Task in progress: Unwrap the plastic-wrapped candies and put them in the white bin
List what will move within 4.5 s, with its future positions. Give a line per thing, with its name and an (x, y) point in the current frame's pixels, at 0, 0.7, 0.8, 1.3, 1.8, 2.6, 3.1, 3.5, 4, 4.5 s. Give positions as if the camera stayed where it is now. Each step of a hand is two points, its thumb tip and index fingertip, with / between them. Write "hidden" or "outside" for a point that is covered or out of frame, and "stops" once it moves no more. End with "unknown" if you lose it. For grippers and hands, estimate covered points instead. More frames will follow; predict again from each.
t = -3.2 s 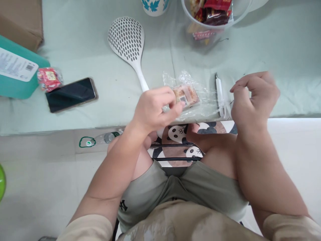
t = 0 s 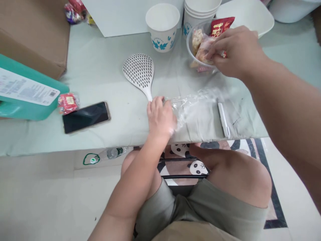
clear plastic wrap sheet: (190, 107) (189, 102) (197, 106) (206, 108) (204, 111) (200, 118) (191, 114) (181, 118) (185, 109) (189, 107)
left hand: (167, 112)/(170, 105) (189, 115)/(196, 97) (188, 116)/(197, 99) (191, 120)/(200, 112) (185, 115)/(190, 105) (188, 106)/(190, 105) (174, 107)/(182, 101) (170, 110)/(178, 103) (160, 100)/(165, 95) (169, 105)/(168, 100)
right hand: (216, 57)/(206, 57) (205, 114)/(192, 94) (204, 115)/(205, 90) (209, 113)/(235, 83) (203, 117)/(215, 90) (220, 109)/(227, 79) (198, 112)/(200, 94) (195, 114)/(198, 94) (208, 103)/(200, 103) (219, 95)/(210, 90)

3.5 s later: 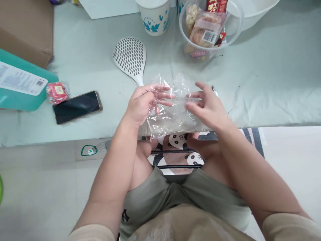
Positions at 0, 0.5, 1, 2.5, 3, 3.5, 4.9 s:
clear plastic wrap sheet: (172, 107) (176, 98) (181, 95) (170, 97) (167, 95) (166, 93) (168, 91)
left hand: (159, 98)/(169, 91) (149, 88)/(155, 83) (159, 94)/(159, 89) (137, 68)/(136, 80) (128, 63)/(134, 77) (141, 70)/(137, 75) (147, 81)/(135, 80)
right hand: (187, 103)/(192, 82) (201, 91)/(193, 92) (212, 82)/(203, 78) (195, 98)/(203, 89) (192, 95)/(197, 91) (186, 103)/(188, 101) (191, 101)/(193, 91)

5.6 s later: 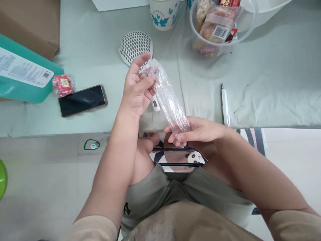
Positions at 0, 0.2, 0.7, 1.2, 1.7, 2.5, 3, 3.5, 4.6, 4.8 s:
clear plastic wrap sheet: (168, 99) (167, 96) (186, 108) (195, 96) (200, 93) (185, 101) (182, 102) (187, 103) (185, 97) (184, 92)
left hand: (158, 79)/(147, 56) (156, 75)/(141, 55) (193, 111)/(194, 94) (187, 95)/(187, 96) (190, 104)/(187, 98) (187, 104)/(186, 89) (176, 89)/(184, 80) (186, 111)/(189, 79) (190, 106)/(192, 94) (193, 99)/(189, 95)
right hand: (172, 140)/(164, 135) (171, 137)/(164, 140) (198, 114)/(173, 125) (211, 82)/(189, 105) (224, 80)/(193, 86) (194, 97)/(198, 111) (186, 115)/(185, 126) (194, 114)/(190, 117) (190, 111)/(181, 106) (190, 99)/(191, 91)

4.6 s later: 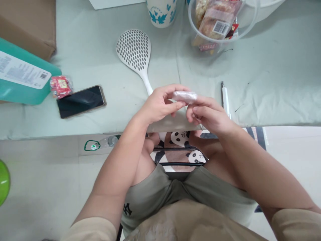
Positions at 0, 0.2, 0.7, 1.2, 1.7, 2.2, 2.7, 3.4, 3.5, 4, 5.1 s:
clear plastic wrap sheet: (185, 96) (184, 90) (189, 91) (192, 96) (189, 92) (190, 92) (191, 91) (195, 88) (195, 88) (193, 87) (165, 5)
left hand: (190, 105)/(192, 93) (193, 98)/(189, 94) (194, 93)/(186, 97) (193, 89)/(189, 92) (191, 96)/(185, 90) (192, 94)/(186, 90) (188, 83)/(185, 88) (195, 88)/(188, 84) (196, 91)/(190, 86) (194, 89)/(183, 87) (144, 55)/(141, 62)
right hand: (190, 110)/(181, 105) (190, 98)/(192, 90) (188, 91)/(193, 95) (189, 98)/(193, 98) (189, 96)/(190, 87) (191, 90)/(189, 93) (195, 87)/(193, 96) (196, 86)/(196, 86) (197, 85)/(196, 88) (201, 81)/(201, 85) (178, 13)/(174, 12)

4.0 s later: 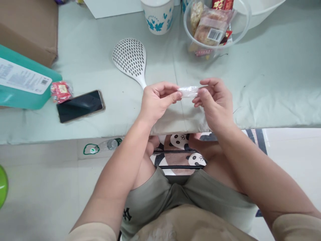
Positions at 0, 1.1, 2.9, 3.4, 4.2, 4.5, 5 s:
clear plastic wrap sheet: (190, 92) (160, 15) hidden hidden hidden hidden hidden
plastic-wrapped red candy: (61, 92) (61, 92) (84, 76) (174, 98) (203, 91) (194, 83) (192, 83)
white utility knife: (215, 96) (215, 96) (215, 96) (215, 96) (224, 91) (227, 89) (218, 95)
left hand: (189, 93)/(180, 91) (141, 62)/(139, 68) (26, 86)/(30, 94) (98, 42)/(118, 72) (200, 77)/(199, 88) (199, 84)/(193, 77) (193, 88)/(191, 77)
right hand: (196, 86)/(198, 89) (173, 22)/(169, 22) (89, 92)/(78, 67) (165, 102)/(176, 89) (201, 104)/(199, 81) (219, 94)/(218, 79) (214, 98)/(213, 96)

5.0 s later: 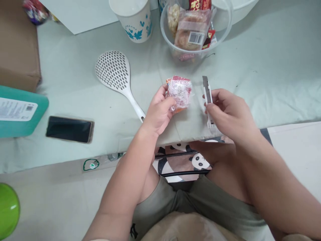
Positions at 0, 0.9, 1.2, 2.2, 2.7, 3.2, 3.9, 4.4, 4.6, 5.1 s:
plastic-wrapped red candy: (179, 93) (183, 92) (184, 91) (168, 90) (164, 88) (149, 82) (176, 95) (162, 86) (168, 86) (182, 98)
white utility knife: (208, 102) (193, 118) (194, 115) (183, 124) (182, 126) (184, 101) (224, 98) stops
left hand: (180, 99)/(178, 87) (177, 85)/(174, 98) (180, 86)/(174, 96) (168, 81)/(161, 95) (153, 82)/(154, 94) (139, 68)/(151, 74) (184, 92)/(172, 92) (155, 77)/(158, 80) (167, 88)/(162, 79) (183, 112)/(183, 90)
right hand: (205, 106)/(204, 103) (188, 93)/(182, 114) (187, 90)/(183, 112) (173, 108)/(178, 122) (172, 111)/(175, 123) (183, 103)/(183, 112) (183, 106)/(186, 109) (189, 103)/(196, 111) (205, 95)/(205, 101) (188, 103)/(189, 105)

